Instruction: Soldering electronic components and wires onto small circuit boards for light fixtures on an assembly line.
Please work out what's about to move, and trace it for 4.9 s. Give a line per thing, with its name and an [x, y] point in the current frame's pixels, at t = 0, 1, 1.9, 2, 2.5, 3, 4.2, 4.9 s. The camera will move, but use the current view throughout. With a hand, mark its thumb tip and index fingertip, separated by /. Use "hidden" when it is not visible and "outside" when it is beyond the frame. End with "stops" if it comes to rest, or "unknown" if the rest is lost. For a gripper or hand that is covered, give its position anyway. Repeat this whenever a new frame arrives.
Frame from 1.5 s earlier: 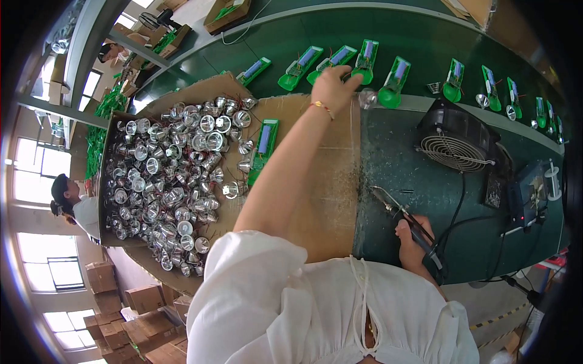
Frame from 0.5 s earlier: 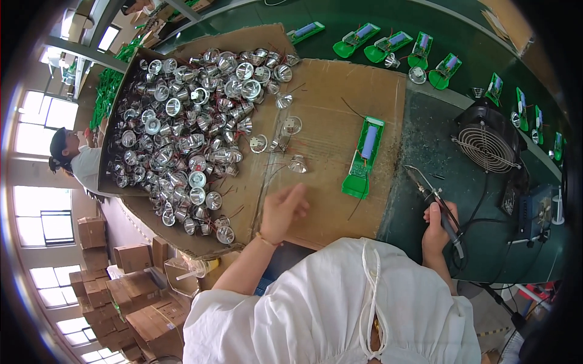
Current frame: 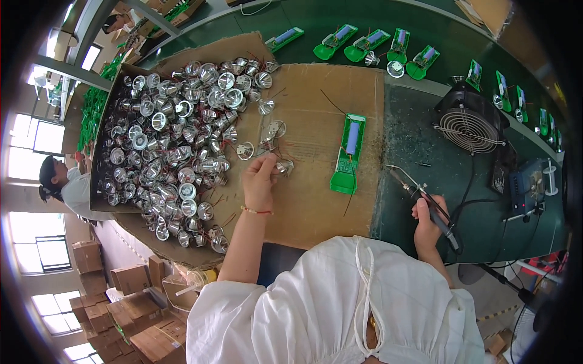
soldering iron: [430, 209] [409, 210] [410, 204] [410, 205] [411, 207] [403, 202] [410, 211] [414, 209]
silver reflector cup with wires: [283, 167] [320, 196] [318, 187] [318, 186] [317, 180] hidden [322, 184] [325, 179]
left hand: [274, 153]/[275, 154] [332, 180]/[332, 177] [340, 173]/[334, 174] [339, 173]/[333, 175] [334, 176]/[332, 171] [340, 172]/[335, 172] [341, 182]/[338, 178] [340, 177]/[335, 178]
right hand: [421, 197]/[423, 197] [393, 206]/[399, 201] [393, 193]/[396, 190] [393, 194]/[396, 192] [395, 197]/[398, 194] [386, 194]/[390, 191] [393, 200]/[398, 198] [395, 198]/[399, 195]

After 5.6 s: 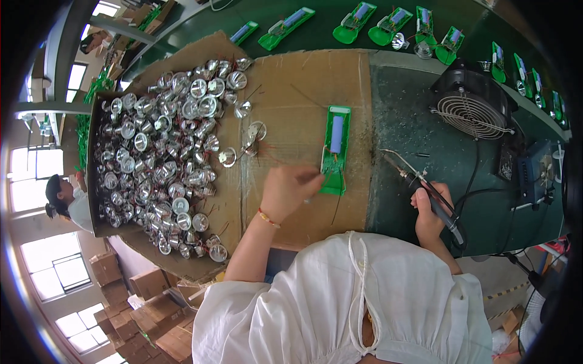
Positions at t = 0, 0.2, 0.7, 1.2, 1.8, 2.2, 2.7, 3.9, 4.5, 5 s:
soldering iron: [432, 200] [428, 195] [426, 199] [427, 190] [433, 192] [434, 204] [418, 219] [429, 217] [420, 213] [424, 212]
green lamp housing with battery: [335, 150] [338, 109] [336, 14] stops
green lamp housing with battery: [390, 26] [390, 26] [390, 26] [349, 113] [356, 154] stops
green lamp housing with battery: [354, 23] [354, 23] [363, 18] [314, 102] [311, 111] stops
silver reflector cup with wires: [318, 166] [321, 160] [322, 30] stops
silver reflector cup with wires: [257, 131] [257, 131] [257, 131] [257, 131] [257, 131] [258, 127] hidden [334, 200] hidden hidden
left hand: [318, 175]/[316, 174] [324, 132]/[321, 133] [379, 35]/[375, 26] [333, 137]/[330, 135] [266, 137]/[263, 135] [270, 136]/[270, 134] [338, 182]/[334, 181] [354, 190]/[347, 181] [350, 184]/[343, 185] [351, 183]/[343, 186]
right hand: [418, 188]/[422, 185] [416, 187]/[421, 183] [409, 188]/[416, 186] [419, 184]/[423, 182] [426, 181]/[428, 177] [424, 197]/[429, 192] [403, 215]/[411, 206] [414, 207]/[419, 203] [399, 204]/[406, 199] [403, 200]/[408, 197]

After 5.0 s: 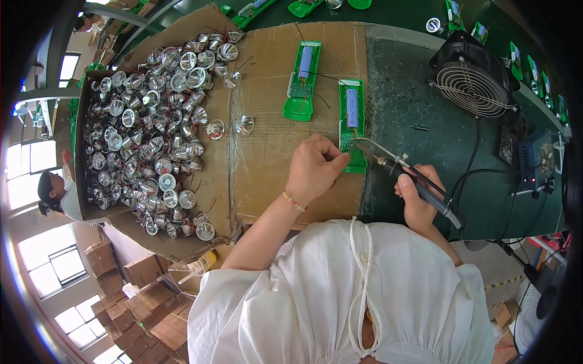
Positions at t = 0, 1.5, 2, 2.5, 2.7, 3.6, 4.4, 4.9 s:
soldering iron: [424, 187] [428, 174] [438, 178] [430, 189] [405, 188] [403, 178] [407, 185] [404, 183]
green lamp housing with battery: [303, 80] [307, 77] [328, 123] stops
silver reflector cup with wires: [244, 125] [244, 125] [244, 125] [266, 149] [304, 180] hidden [316, 184] [315, 187]
left hand: [345, 155]/[337, 159] [319, 75]/[309, 41] [237, 136]/[228, 121] [262, 142]/[260, 136] [311, 156]/[309, 156] [320, 145]/[314, 151] [320, 158]/[318, 154] [323, 159]/[321, 155]
right hand: [401, 174]/[406, 172] [416, 165]/[421, 163] [428, 165]/[429, 162] [413, 178]/[418, 173] [385, 181]/[394, 174] [382, 168]/[386, 167] [383, 176]/[390, 171] [378, 172]/[386, 170]

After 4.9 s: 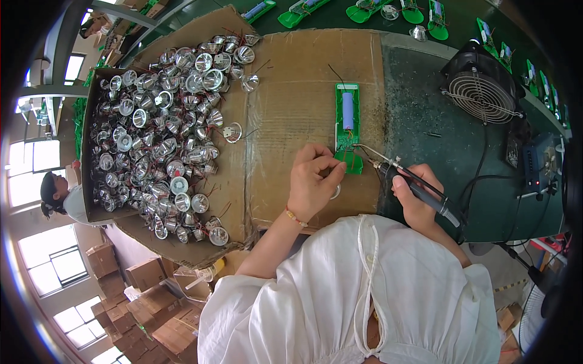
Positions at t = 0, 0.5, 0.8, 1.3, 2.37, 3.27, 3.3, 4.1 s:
soldering iron: [418, 187] [427, 187] [440, 177] [434, 177] [437, 170] [415, 183] [415, 183] [421, 182]
green lamp housing with battery: [348, 128] [348, 128] [346, 124] outside outside stops
silver reflector cup with wires: [335, 191] [334, 191] [333, 188] [330, 8] [401, 10] stops
left hand: [339, 165]/[337, 161] [338, 164]/[336, 161] [330, 154]/[328, 156] outside [261, 73]/[252, 73] [338, 152]/[333, 152] [338, 152]/[333, 152] [336, 144]/[330, 148]
right hand: [394, 177]/[401, 175] [409, 175]/[415, 171] [426, 165]/[431, 162] [419, 166]/[426, 164] [425, 157]/[428, 155] [392, 171]/[401, 167] [392, 171]/[400, 167] [400, 170]/[406, 167]

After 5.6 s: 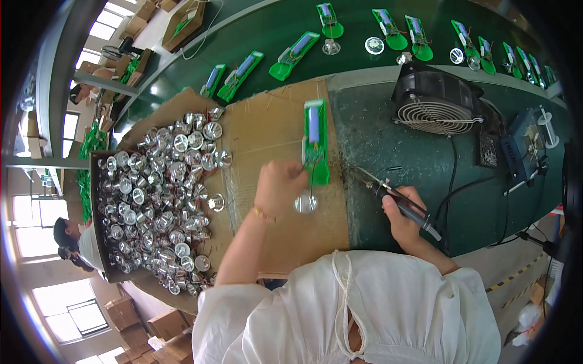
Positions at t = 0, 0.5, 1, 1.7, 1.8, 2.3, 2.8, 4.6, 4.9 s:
soldering iron: [404, 206] [399, 209] [403, 201] [410, 199] [410, 204] [382, 224] [377, 220] [383, 225] [391, 223]
green lamp housing with battery: [315, 142] [373, 42] stops
green lamp housing with battery: [294, 56] [303, 46] [301, 139] [312, 181] stops
silver reflector cup with wires: [305, 203] [357, 67] stops
silver reflector cup with wires: hidden hidden hidden [226, 174] [268, 216] hidden hidden hidden hidden
left hand: [306, 171]/[303, 176] [308, 38]/[297, 22] [312, 166]/[291, 141] [223, 162]/[227, 163] [256, 187]/[260, 186] [304, 203]/[302, 207] [305, 202]/[303, 208] [312, 206]/[309, 209] [310, 206]/[308, 210]
right hand: [385, 197]/[391, 194] [380, 200]/[386, 197] [390, 193]/[393, 189] [395, 188]/[396, 187] [392, 193]/[395, 191] [358, 219]/[365, 214] [354, 215]/[361, 212] [361, 218]/[369, 216] [369, 216]/[376, 211]

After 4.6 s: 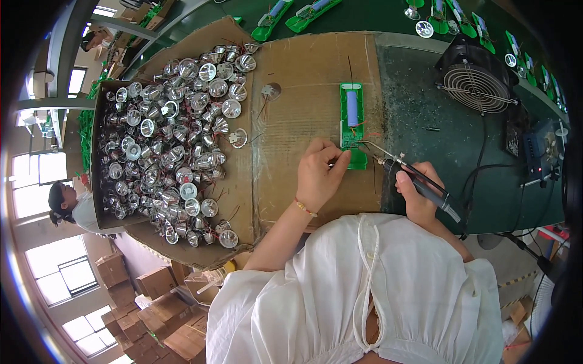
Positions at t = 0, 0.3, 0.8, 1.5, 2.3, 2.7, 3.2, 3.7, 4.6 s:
soldering iron: [418, 182] [426, 181] [438, 168] [435, 167] [440, 168] [432, 182] [407, 183] [419, 185] [416, 182]
green lamp housing with battery: [353, 126] [353, 126] [364, 81] [375, 13] stops
green lamp housing with battery: [312, 13] [312, 13] [312, 13] [335, 68] [342, 133] stops
silver reflector cup with wires: hidden hidden [363, 133] [353, 29] stops
silver reflector cup with wires: [271, 91] [271, 91] [271, 91] [271, 91] [257, 111] hidden hidden hidden [329, 183]
left hand: [345, 153]/[340, 156] [343, 153]/[339, 157] [349, 102]/[346, 109] [341, 105]/[318, 87] [273, 114]/[270, 114] [318, 161]/[317, 164] [338, 162]/[333, 163] stops
right hand: [398, 171]/[404, 171] [407, 169]/[412, 166] [425, 155]/[430, 154] [420, 158]/[425, 156] [425, 152]/[429, 152] [409, 174]/[415, 168] [387, 177]/[396, 175] [399, 175]/[405, 173] [394, 173]/[400, 172]

